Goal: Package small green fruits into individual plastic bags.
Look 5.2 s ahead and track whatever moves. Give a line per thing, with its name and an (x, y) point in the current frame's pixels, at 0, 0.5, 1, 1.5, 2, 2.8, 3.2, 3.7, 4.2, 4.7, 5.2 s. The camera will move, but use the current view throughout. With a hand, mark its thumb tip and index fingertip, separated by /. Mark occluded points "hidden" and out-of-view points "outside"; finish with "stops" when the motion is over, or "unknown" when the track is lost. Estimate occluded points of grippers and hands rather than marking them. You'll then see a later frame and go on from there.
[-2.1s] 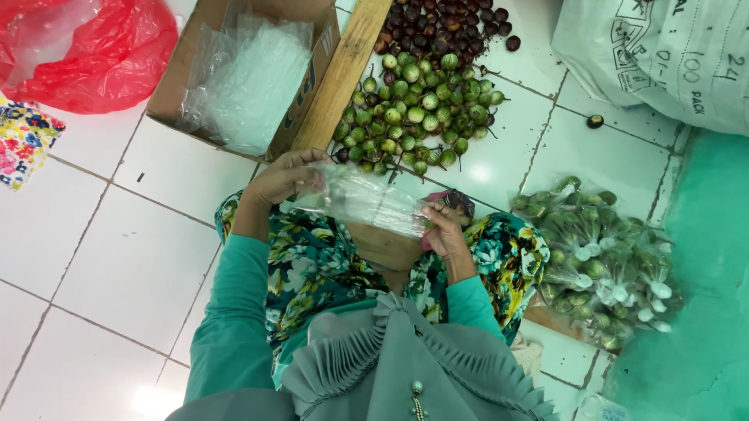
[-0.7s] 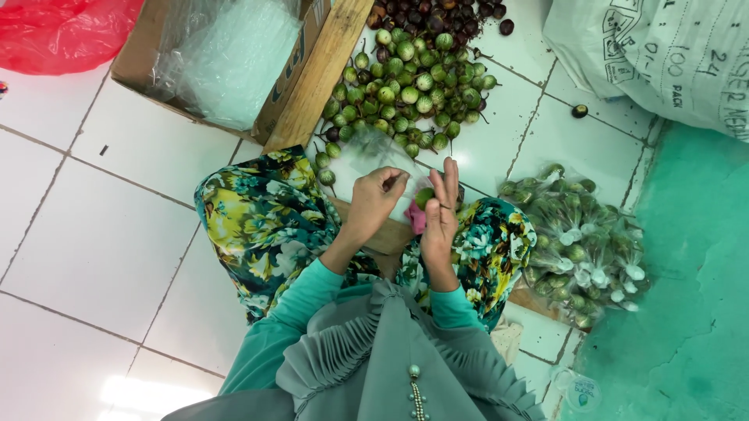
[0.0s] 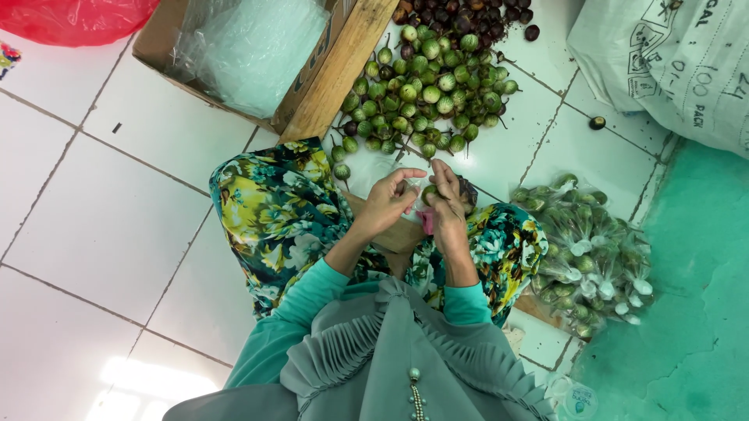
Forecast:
small clear plastic bag: (377, 175) (402, 189) (390, 157) (336, 73) (370, 98) (370, 98) (370, 98) (370, 98) (370, 98) (370, 98) (378, 96)
pink printed cloth: (435, 213) (435, 213) (435, 213) (436, 201) (424, 206) (398, 212) (412, 215) (453, 198) (416, 211) (407, 213) (407, 213)
small round green fruit: (429, 194) (422, 187) (393, 158) (363, 128) (332, 97) (332, 97) (332, 97) (332, 97) (332, 97) (332, 97) hidden
small round green fruit: (342, 171) (342, 171) (342, 171) (342, 171) hidden hidden (390, 195) (401, 196) (402, 189) (435, 185) (424, 136)
left hand: (414, 191)/(422, 174) (405, 186)/(414, 163) (367, 148)/(375, 122) (328, 80)/(312, 52) (340, 165)/(342, 163) (391, 195)/(398, 198) (408, 212)/(400, 203) (399, 192)/(398, 195) (410, 192)/(401, 183) (411, 136)/(423, 114) (368, 107)/(381, 97)
right hand: (427, 196)/(436, 159) (420, 203)/(425, 167) (444, 176)/(448, 155) (431, 204)/(438, 180) (434, 200)/(430, 182) (411, 195)/(409, 183) (400, 207)/(405, 188) (452, 185)/(454, 178) (429, 192)/(435, 180) (449, 180)/(444, 183) (440, 139)/(440, 147)

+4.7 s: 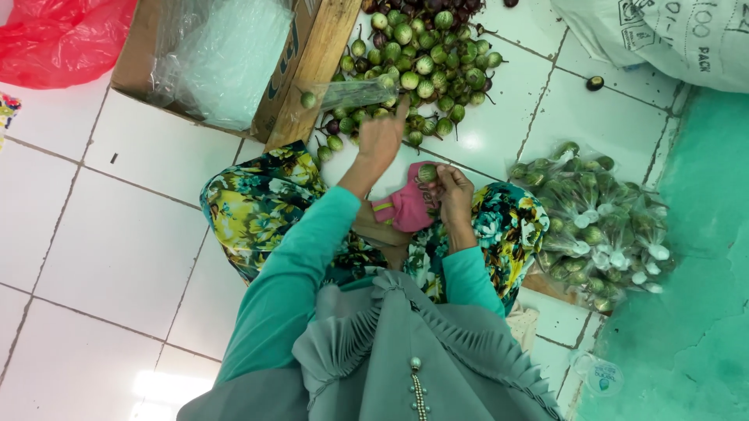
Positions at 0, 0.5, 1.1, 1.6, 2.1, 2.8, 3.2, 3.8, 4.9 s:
small clear plastic bag: (348, 95) (355, 91) (314, 98) (312, 89) (323, 77) stops
pink printed cloth: (406, 203) (406, 203) (406, 203) (406, 203) (413, 202) (387, 192) (399, 186) (409, 189) (425, 182)
small round green fruit: (308, 101) hidden hidden (302, 117) stops
small round green fruit: (427, 173) (407, 125) hidden hidden (356, 48) stops
small round green fruit: (324, 153) hidden hidden hidden hidden hidden hidden hidden (386, 174)
left hand: (396, 127)/(404, 102) (346, 104)/(358, 91) (310, 92)/(310, 90) (328, 149)/(324, 137) (327, 166)/(319, 149) (384, 171)/(390, 175) (384, 180)/(390, 181) (392, 180)/(396, 172) (381, 163)/(385, 160)
right hand: (440, 167)/(435, 170) (421, 126)/(423, 134) (322, 75)/(324, 73) (334, 71)/(326, 56) (407, 195)/(417, 175) (386, 191)/(392, 158) (413, 170)/(408, 158) (416, 167)/(416, 168) (426, 165)/(434, 159)

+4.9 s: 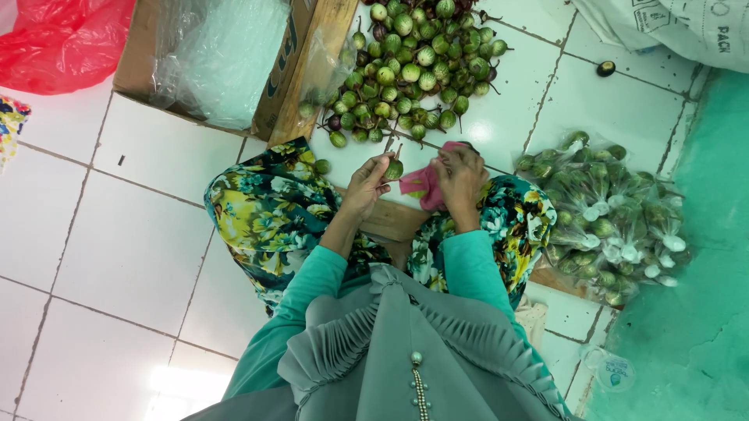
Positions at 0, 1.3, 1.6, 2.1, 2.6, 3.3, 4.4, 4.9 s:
small clear plastic bag: (324, 72) (315, 76) (303, 89) (329, 106) (389, 187) (419, 204) (428, 219) (423, 212)
pink printed cloth: (433, 178) (448, 173) stops
small round green fruit: (307, 110) hidden hidden hidden (396, 237) hidden hidden hidden
left hand: (388, 159)/(392, 155) (308, 77)/(309, 75) (301, 67)/(299, 69) (346, 145)/(308, 86) (411, 211)/(421, 209) (426, 234)/(421, 249) (424, 246)/(414, 256) (407, 223)/(406, 241)
right hand: (434, 160)/(442, 153) (319, 56)/(324, 51) (297, 54)/(326, 81) (321, 104)/(321, 104) (364, 141)/(363, 139) (437, 179)/(438, 178) (420, 214)/(419, 207) (471, 191)/(464, 177)

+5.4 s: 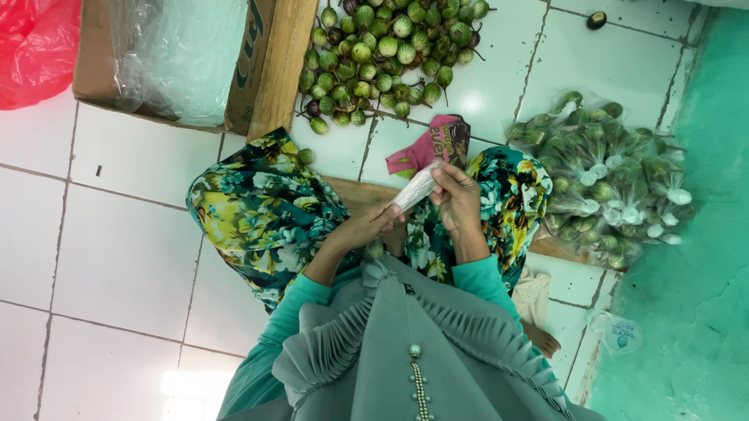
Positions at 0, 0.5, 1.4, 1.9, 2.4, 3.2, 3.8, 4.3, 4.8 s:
small clear plastic bag: (410, 196) (406, 212) (399, 244) (394, 200) (394, 193) (393, 190) (389, 192) (415, 185) (495, 147)
left hand: (399, 204)/(396, 222) (414, 236)/(399, 243) (404, 228)/(394, 255) (398, 197)/(405, 173) (386, 190)/(392, 180) (389, 190)/(386, 186) (387, 196)/(387, 186) (413, 196)/(420, 181) (492, 165)/(512, 130)
right hand: (435, 171)/(438, 163) (419, 233)/(405, 224) (413, 251)/(406, 245) (395, 187)/(392, 184) (389, 193)/(391, 185) (392, 193)/(389, 171) (388, 195)/(387, 177) (418, 179)/(419, 176) (517, 133)/(511, 121)

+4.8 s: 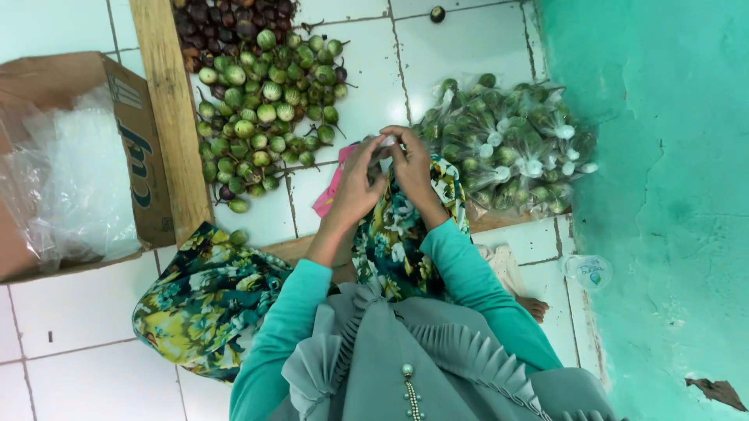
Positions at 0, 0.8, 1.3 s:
small clear plastic bag: (386, 154) (423, 105) (425, 109)
left hand: (383, 173)/(383, 137) (424, 144)/(423, 124) (353, 215)/(341, 196)
right hand: (394, 136)/(383, 129) (440, 109)/(432, 90) (350, 199)/(347, 187)

